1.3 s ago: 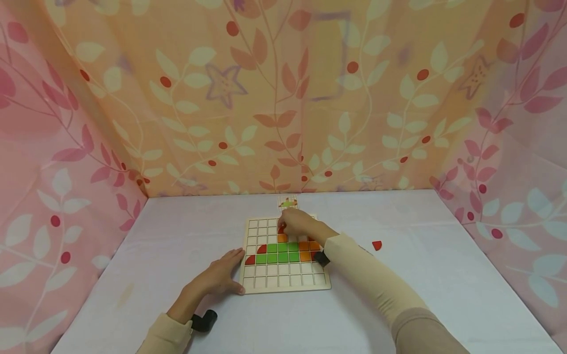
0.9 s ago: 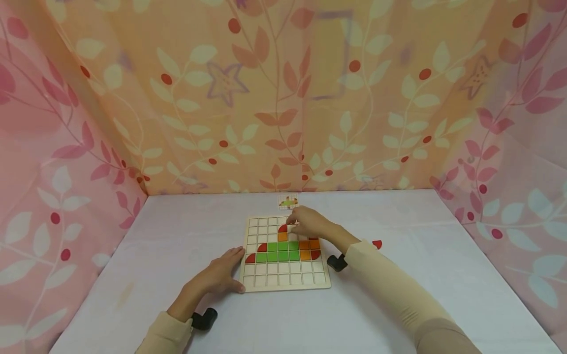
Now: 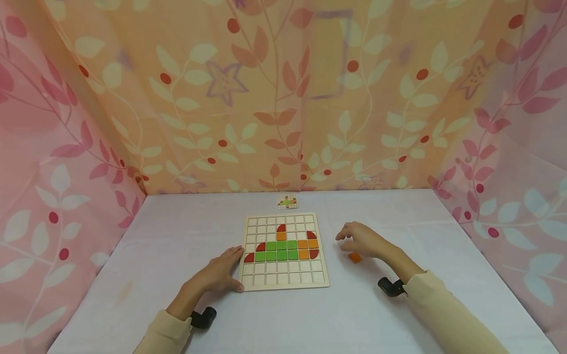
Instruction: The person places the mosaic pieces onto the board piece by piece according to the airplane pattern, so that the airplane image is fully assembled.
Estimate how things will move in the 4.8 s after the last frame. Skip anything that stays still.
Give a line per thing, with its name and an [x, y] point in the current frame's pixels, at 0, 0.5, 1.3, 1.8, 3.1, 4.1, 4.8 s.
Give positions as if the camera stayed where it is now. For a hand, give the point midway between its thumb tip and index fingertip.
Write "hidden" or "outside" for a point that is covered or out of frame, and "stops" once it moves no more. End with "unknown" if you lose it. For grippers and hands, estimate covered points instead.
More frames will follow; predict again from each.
orange square mosaic piece: [354, 258] [354, 258] [354, 258] [352, 259] [306, 257] [282, 265] [282, 266]
right hand: [339, 245] [353, 259] [355, 262] [352, 263] [304, 262] [279, 269] [279, 270]

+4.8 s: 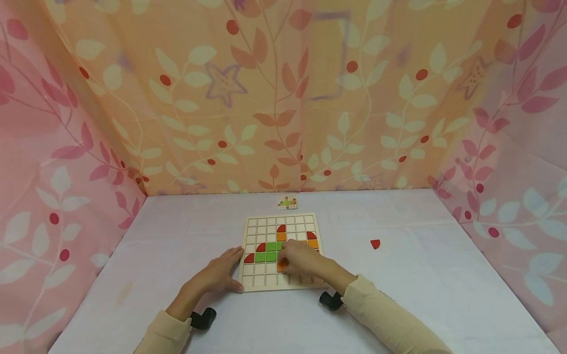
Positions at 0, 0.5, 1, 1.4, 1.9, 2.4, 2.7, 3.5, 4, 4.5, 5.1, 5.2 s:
right hand: [279, 270] [283, 263] [313, 247] [345, 240] [370, 243] [375, 247] [375, 246] [373, 249] stops

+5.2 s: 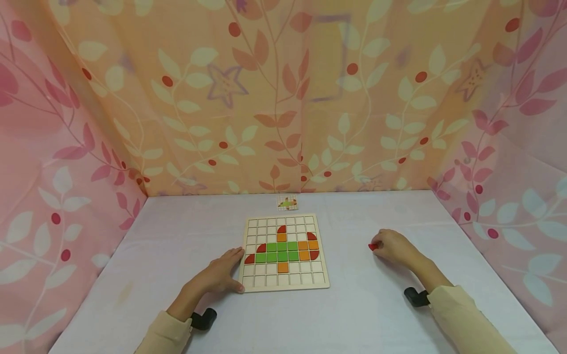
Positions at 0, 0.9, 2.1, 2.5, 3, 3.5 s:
red quarter-circle mosaic piece: [373, 247] [373, 246] [333, 245] [317, 250] [293, 261] [281, 275]
right hand: [374, 252] [374, 252] [332, 248] [315, 253] [291, 267] [281, 279]

